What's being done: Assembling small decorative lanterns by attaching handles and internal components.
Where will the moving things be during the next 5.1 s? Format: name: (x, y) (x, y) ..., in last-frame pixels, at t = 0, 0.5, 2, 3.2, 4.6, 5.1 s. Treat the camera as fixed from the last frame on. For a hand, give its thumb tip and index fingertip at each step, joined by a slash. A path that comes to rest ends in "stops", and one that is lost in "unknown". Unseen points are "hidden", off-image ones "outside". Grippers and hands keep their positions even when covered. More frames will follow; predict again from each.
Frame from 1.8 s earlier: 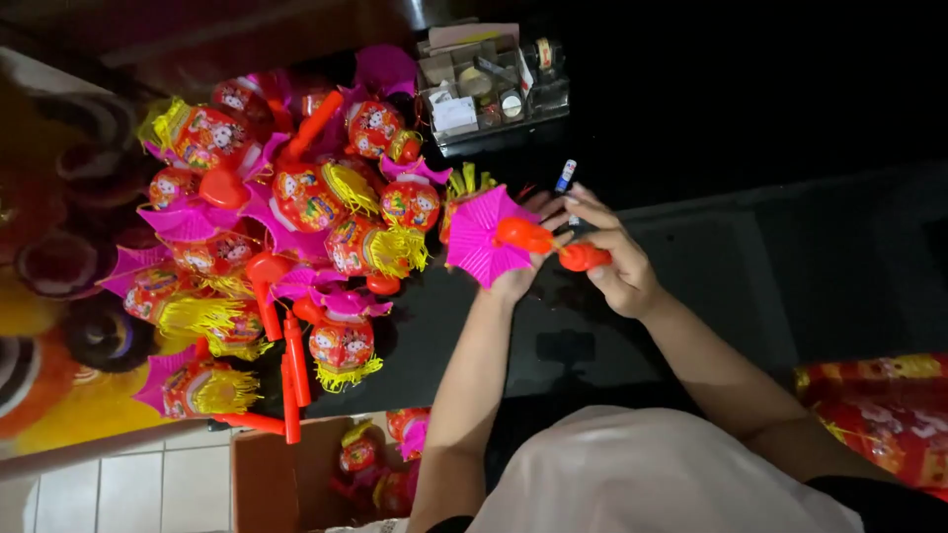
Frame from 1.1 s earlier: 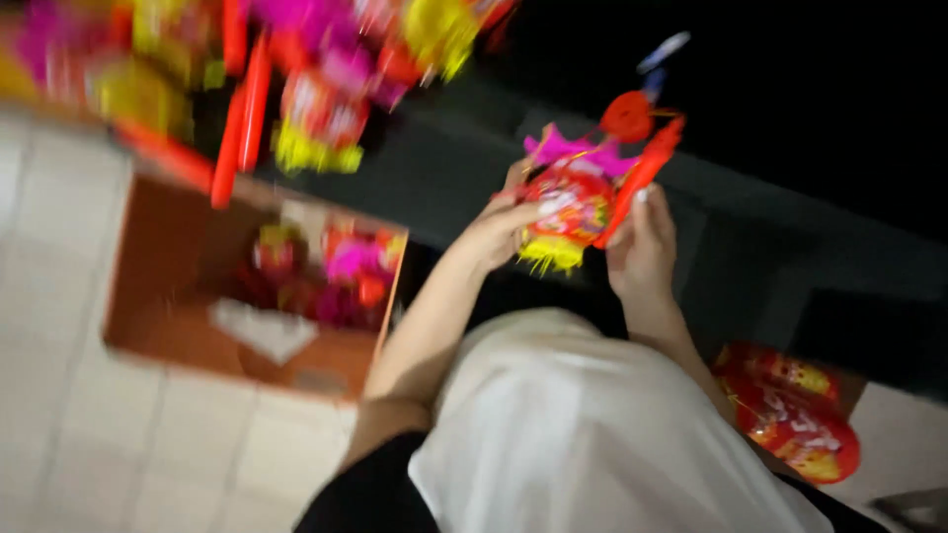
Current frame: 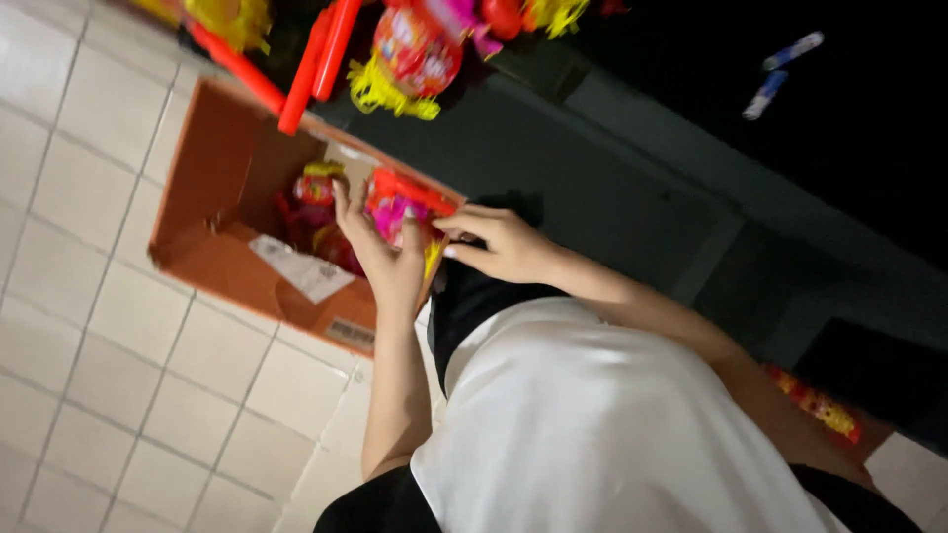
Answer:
red lantern with pink canopy and yellow tassel: outside outside outside (852, 112) (721, 102) (740, 92)
red tubular lantern handle: hidden hidden hidden (684, 99) (672, 30) (686, 38)
left hand: (414, 216)/(368, 180) outside (609, 5)/outside (703, 61)/(758, 81) (675, 15)/(699, 6) (691, 70)/(709, 28)
right hand: (448, 249)/(432, 222) outside outside (864, 163)/(940, 46) (748, 130)/(783, 70) (703, 122)/(769, 74)

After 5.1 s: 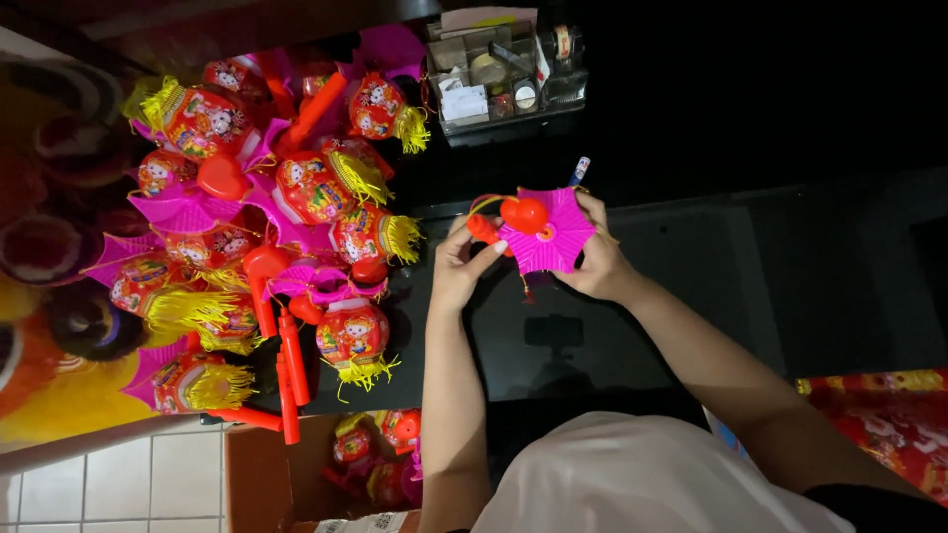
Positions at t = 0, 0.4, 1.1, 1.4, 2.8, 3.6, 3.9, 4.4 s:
red lantern with pink canopy and yellow tassel: (548, 232) (546, 233) (549, 227) (568, 220) (467, 235) (499, 270) (495, 268) (502, 261)
red tubular lantern handle: (487, 232) (483, 244) (502, 212) (514, 215) (567, 299) (576, 249) stops
left hand: (506, 245)/(496, 220) (499, 251)/(497, 221) (534, 271)/(505, 239) (508, 266)/(522, 215) (509, 255)/(467, 231) (461, 250)/(494, 247) (461, 260)/(489, 250) (481, 261)/(485, 229)
right hand: (542, 261)/(552, 217) (548, 257)/(558, 213) (563, 260)/(587, 230) (589, 232)/(599, 168) (566, 308)/(533, 299) (574, 227)/(547, 228) (571, 231)/(548, 229) (570, 231)/(554, 233)

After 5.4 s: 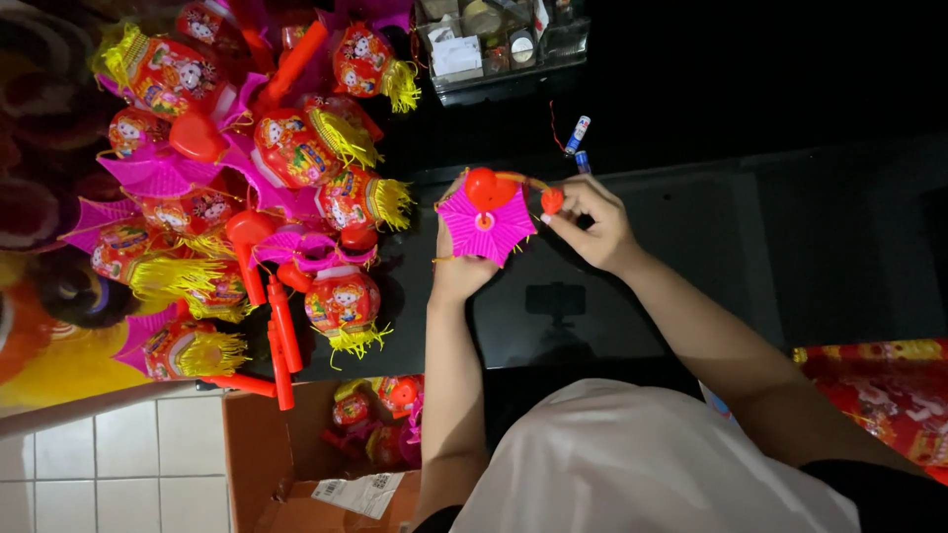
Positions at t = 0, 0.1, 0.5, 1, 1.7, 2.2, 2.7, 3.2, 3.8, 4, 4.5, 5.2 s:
red lantern with pink canopy and yellow tassel: (486, 219) (490, 216) (514, 233) (467, 225) (428, 217) stops
left hand: (513, 236)/(494, 203) (520, 236)/(477, 189) (511, 261)/(474, 211) (477, 223)/(431, 215) (534, 179)/(539, 154) (520, 178)/(523, 158) (506, 176)/(511, 156) stops
right hand: (545, 215)/(554, 206) (550, 210)/(545, 193) (558, 244)/(562, 232) (570, 195)/(559, 187) (555, 198)/(552, 173) (553, 200)/(556, 199) (559, 194)/(570, 202) (567, 192)/(573, 217) (561, 196)/(564, 196) (566, 190)/(571, 213) (558, 199)/(563, 191) (553, 196)/(553, 180)

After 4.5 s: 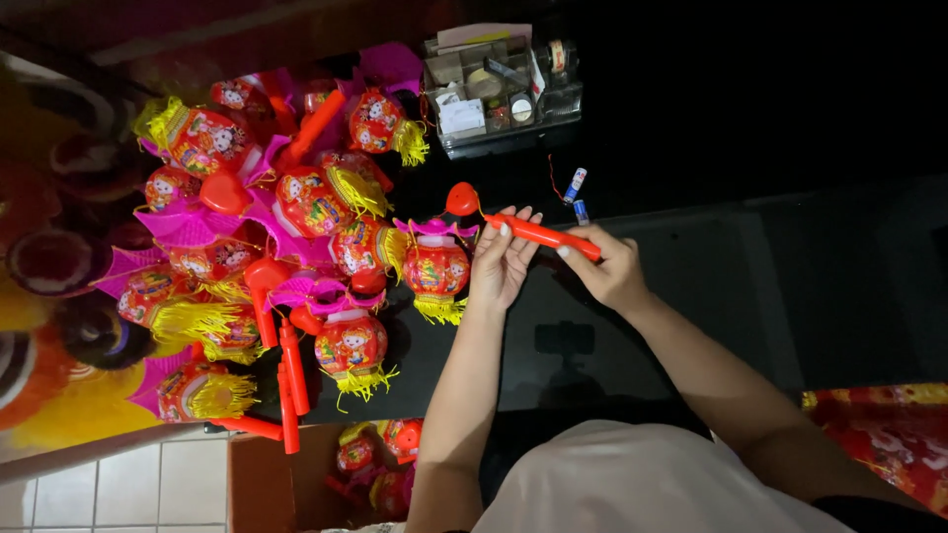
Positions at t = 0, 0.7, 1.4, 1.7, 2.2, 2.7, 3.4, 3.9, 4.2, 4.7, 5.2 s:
red tubular lantern handle: (557, 240) (557, 239) (558, 232) (538, 229) (521, 241) (533, 249) (533, 247) (541, 251) (541, 251) (549, 257) (551, 256)
blue and white battery: (581, 212) (581, 212) (581, 212) (581, 212) (581, 212) (577, 247) (568, 230) (585, 208) (589, 209) (587, 213) hidden
left hand: (506, 227)/(511, 208) (509, 227)/(513, 208) (500, 222)/(508, 206) (503, 219)/(520, 220) (500, 222)/(529, 231) (525, 226)/(536, 232) (528, 228)/(533, 237) (539, 233)/(540, 238) (536, 233)/(539, 240) (549, 238)/(548, 246) (552, 241)/(549, 250)
right hand: (560, 249)/(564, 242) (555, 247)/(555, 233) (564, 241)/(561, 228) (552, 248)/(543, 232) (573, 220)/(589, 184) (579, 224)/(583, 218) (561, 240)/(562, 231) (580, 222)/(592, 182) (582, 221)/(600, 184) (583, 218)/(599, 189) (578, 222)/(567, 219)

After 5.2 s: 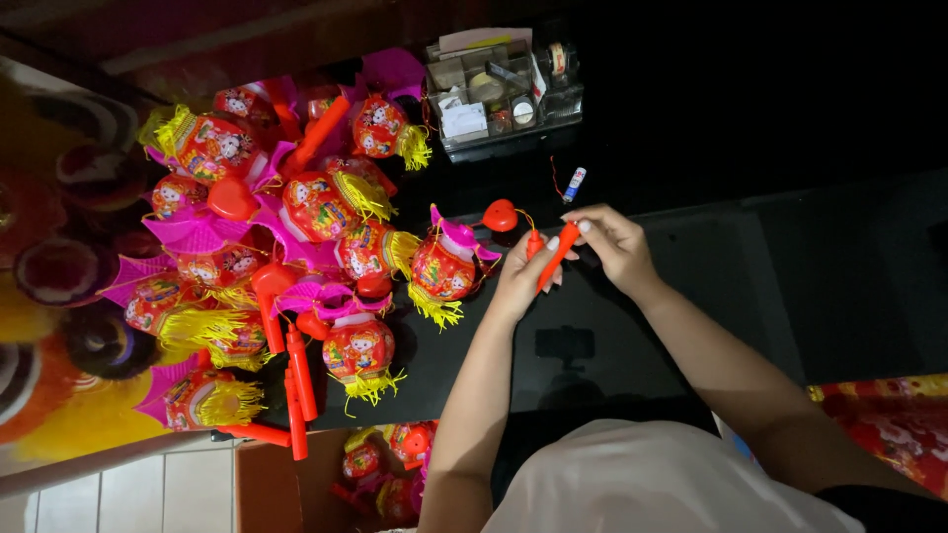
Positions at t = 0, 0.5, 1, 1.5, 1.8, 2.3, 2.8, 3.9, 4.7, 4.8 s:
red tubular lantern handle: (557, 256) (551, 255) (552, 254) (554, 254) (556, 253) (560, 260) (548, 230) (555, 243) (561, 241) (563, 239)
blue and white battery: (573, 184) (573, 184) (579, 220) (581, 214) (579, 220) (564, 204) (551, 189) hidden hidden hidden
left hand: (557, 241)/(555, 250) (549, 239)/(550, 249) (555, 243)/(549, 249) (560, 244)/(553, 251) (562, 242)/(553, 251) (559, 240)/(563, 254) (531, 224)/(543, 223) (517, 222)/(518, 207) stops
right hand: (582, 222)/(571, 219) (581, 223)/(564, 169) (567, 228)/(564, 205) (585, 206)/(578, 209) (589, 213)/(576, 207) (575, 234)/(561, 218) (544, 257)/(552, 210) (553, 249)/(546, 229) (553, 247)/(558, 232) (556, 244)/(561, 229)

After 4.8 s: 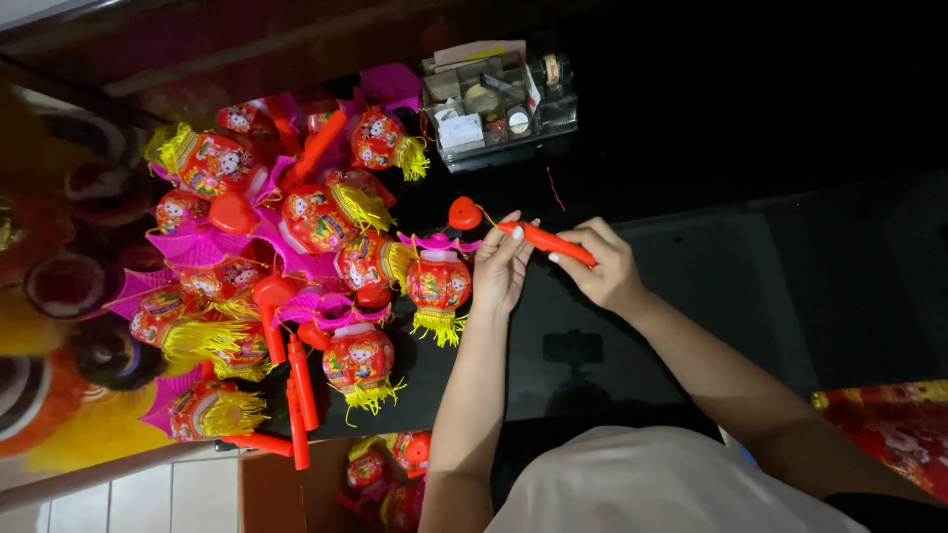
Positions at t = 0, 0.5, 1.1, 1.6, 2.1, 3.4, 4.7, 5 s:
red tubular lantern handle: (560, 247) (560, 243) (561, 251) (561, 248) (571, 262) (573, 269) (586, 264) (594, 242)
left hand: (521, 231)/(517, 213) (523, 228)/(516, 206) (525, 231)/(521, 209) (532, 233)/(525, 215) (537, 236)/(535, 211) (543, 242)/(533, 216) (565, 263)/(557, 219) (547, 261)/(548, 248)
right hand: (552, 253)/(556, 238) (557, 247)/(556, 234) (565, 242)/(555, 243) (551, 263)/(556, 237) (565, 243)/(551, 245) (552, 267)/(554, 247) (573, 248)/(557, 240) (586, 232)/(573, 238)

